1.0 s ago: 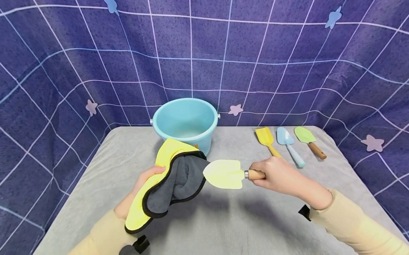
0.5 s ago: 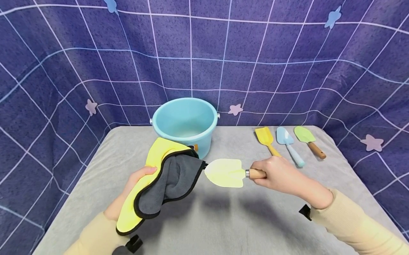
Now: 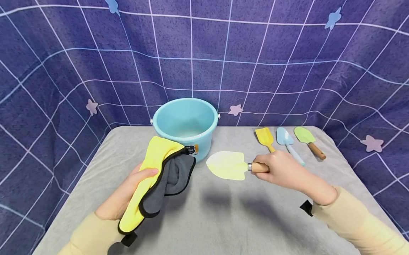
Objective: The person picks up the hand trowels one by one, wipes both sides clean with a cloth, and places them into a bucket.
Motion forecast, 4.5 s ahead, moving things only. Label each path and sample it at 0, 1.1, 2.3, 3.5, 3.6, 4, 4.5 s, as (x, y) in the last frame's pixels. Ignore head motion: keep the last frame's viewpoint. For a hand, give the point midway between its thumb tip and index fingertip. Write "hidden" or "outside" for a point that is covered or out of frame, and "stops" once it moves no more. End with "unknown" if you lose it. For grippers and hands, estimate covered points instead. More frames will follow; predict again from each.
pale green trowel with light wooden handle: (237, 166) (230, 122) (203, 112) (190, 130) (190, 131) (193, 134) (194, 134)
right hand: (252, 171) (245, 132) (214, 118) (191, 127) (192, 127) (192, 132) (194, 130)

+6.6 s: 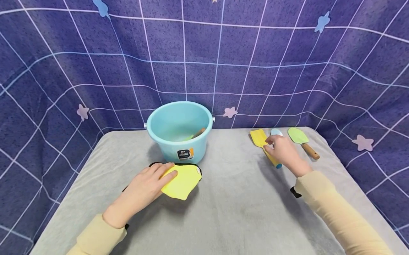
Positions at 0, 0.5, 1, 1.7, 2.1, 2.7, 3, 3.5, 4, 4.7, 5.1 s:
yellow and gray cloth: (172, 181) (171, 181) (172, 182) (172, 181) (172, 180) (172, 178) (171, 174) (174, 168) (182, 164) (194, 168) (198, 167)
yellow plastic trowel: (264, 146) (265, 147) (264, 147) (267, 146) (268, 146) (265, 148) (261, 148) (250, 152) (239, 160) (232, 169) (233, 169)
left hand: (165, 178) (165, 179) (165, 179) (164, 179) (164, 178) (162, 177) (160, 174) (163, 165) (173, 159) (189, 161) (193, 163)
right hand: (261, 144) (264, 154) (265, 155) (269, 153) (273, 154) (273, 153) (271, 154) (261, 158) (251, 165) (242, 174) (241, 173)

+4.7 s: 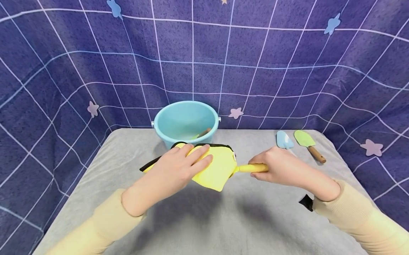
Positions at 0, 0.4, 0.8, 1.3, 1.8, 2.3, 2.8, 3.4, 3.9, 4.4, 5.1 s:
yellow and gray cloth: (200, 166) (204, 165) (204, 165) (201, 167) (197, 167) (191, 169) (185, 171) (172, 175) (169, 168) (182, 159) (198, 164)
yellow plastic trowel: (237, 169) (239, 168) (237, 169) (235, 171) (235, 172) (241, 174) (242, 175) (243, 173) (244, 172) (242, 172) (235, 175)
left hand: (196, 159) (199, 161) (201, 165) (200, 169) (195, 170) (189, 170) (182, 171) (165, 174) (162, 168) (176, 156) (196, 158)

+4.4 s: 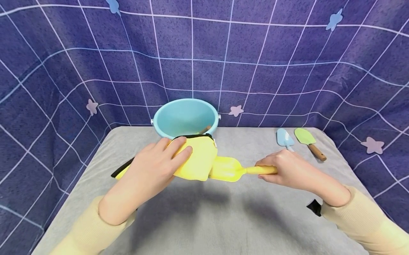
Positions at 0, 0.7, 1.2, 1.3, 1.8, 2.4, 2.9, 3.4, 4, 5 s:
yellow and gray cloth: (181, 158) (197, 163) (204, 168) (205, 170) (207, 174) (204, 174) (199, 173) (190, 172) (179, 174) (169, 171)
yellow plastic trowel: (242, 171) (234, 174) (237, 174) (237, 174) (236, 178) (234, 178) (236, 177) (238, 176) (238, 175) (240, 172)
left hand: (175, 155) (195, 156) (202, 166) (203, 168) (205, 175) (202, 175) (197, 174) (186, 173) (174, 174) (163, 170)
right hand: (253, 174) (244, 176) (243, 177) (242, 178) (243, 180) (243, 179) (247, 178) (250, 177) stops

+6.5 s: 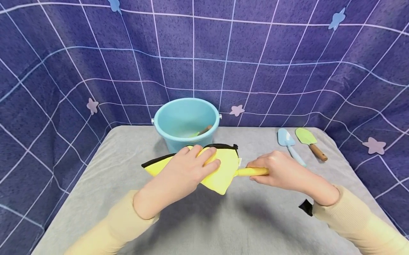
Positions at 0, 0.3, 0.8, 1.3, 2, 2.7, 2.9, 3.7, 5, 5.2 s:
yellow and gray cloth: (204, 167) (207, 169) (209, 171) (207, 174) (197, 174) (189, 174) (186, 176) (191, 185) (212, 189) (211, 188)
yellow plastic trowel: (238, 172) (238, 173) (238, 173) (237, 177) (240, 176) (248, 175) (249, 173) (252, 163) (239, 164) (238, 164)
left hand: (202, 163) (204, 168) (206, 171) (205, 175) (195, 175) (188, 176) (183, 177) (188, 180) (208, 168) unknown
right hand: (246, 175) (245, 175) (243, 175) (245, 179) (251, 178) (258, 177) (260, 176) (262, 167) (250, 168) (248, 168)

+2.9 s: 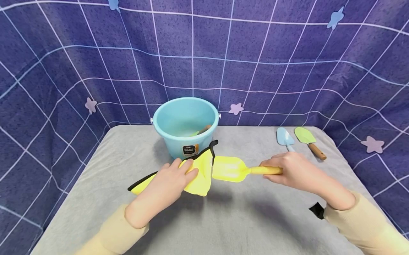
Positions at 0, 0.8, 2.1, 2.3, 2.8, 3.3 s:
yellow and gray cloth: (185, 174) (189, 182) (210, 186) (209, 186) (207, 185) (205, 185)
yellow plastic trowel: (247, 171) (250, 161) (237, 161) stops
left hand: (182, 174) (186, 177) (206, 166) unknown
right hand: (258, 174) (260, 165) (248, 165) stops

